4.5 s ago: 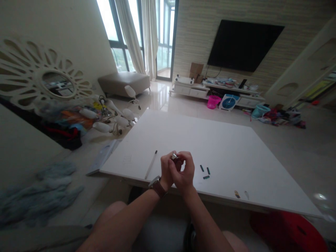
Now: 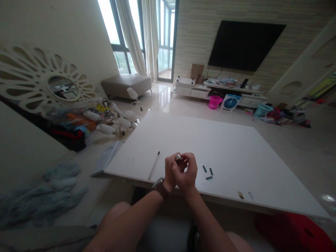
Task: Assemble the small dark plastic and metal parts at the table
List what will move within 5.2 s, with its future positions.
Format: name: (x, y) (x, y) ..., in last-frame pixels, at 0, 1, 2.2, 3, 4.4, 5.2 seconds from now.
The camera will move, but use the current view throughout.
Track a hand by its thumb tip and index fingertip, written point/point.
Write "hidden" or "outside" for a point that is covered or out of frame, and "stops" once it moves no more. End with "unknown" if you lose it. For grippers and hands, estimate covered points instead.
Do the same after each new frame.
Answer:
left hand: (187, 159)/(183, 165) (186, 159)/(187, 163) (183, 159)/(187, 158) (186, 158)/(182, 163) stops
right hand: (176, 162)/(179, 158) (179, 157)/(182, 154) (179, 156)/(182, 153) (178, 159)/(183, 157) (179, 158)/(184, 152) (178, 158)/(180, 153)

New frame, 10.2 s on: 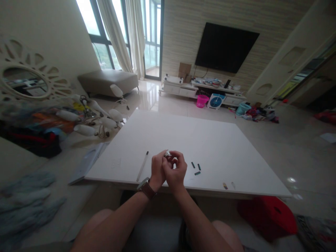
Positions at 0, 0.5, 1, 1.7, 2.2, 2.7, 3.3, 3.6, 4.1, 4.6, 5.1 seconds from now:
dark rod-shaped assembly with metal head: (167, 155) (166, 154) (166, 155) (165, 148) (165, 149) (165, 149) (172, 148) (174, 150) (175, 148) (177, 151) (177, 153)
left hand: (169, 159)/(171, 162) (170, 157)/(169, 162) (171, 156)/(168, 162) (169, 150)/(170, 150) (169, 147)/(171, 151) (171, 148)/(173, 152) (176, 156)/(178, 144) (177, 157)/(179, 148) (175, 153)/(173, 152) (178, 156)/(176, 155) (178, 158)/(175, 158)
right hand: (165, 159)/(169, 154) (164, 158)/(166, 154) (163, 159)/(167, 154) (146, 197)/(157, 211) unknown

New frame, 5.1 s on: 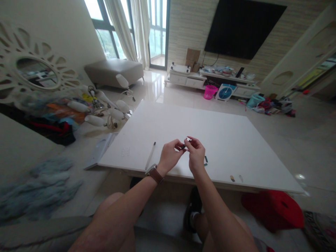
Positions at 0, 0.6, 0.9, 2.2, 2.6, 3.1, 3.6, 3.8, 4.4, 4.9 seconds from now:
dark rod-shaped assembly with metal head: (186, 143) (188, 142) (188, 141) (191, 139) (190, 139) (191, 139) (189, 140) (179, 142) (167, 151) (167, 157)
left hand: (186, 149)/(184, 149) (187, 147)/(184, 150) (186, 147)/(184, 150) (185, 145)/(184, 147) (185, 145)/(184, 148) (185, 146)/(183, 149) (185, 146)/(183, 148) (179, 148)/(177, 146) (164, 157)/(162, 153) (143, 147)/(139, 143)
right hand: (186, 140)/(188, 137) (184, 141)/(187, 138) (184, 142)/(187, 137) (183, 142)/(189, 139) (183, 141)/(189, 139) (183, 143)/(189, 140) (183, 143)/(190, 138) (183, 142)/(190, 138) (187, 144)/(190, 141) (193, 142)/(195, 141)

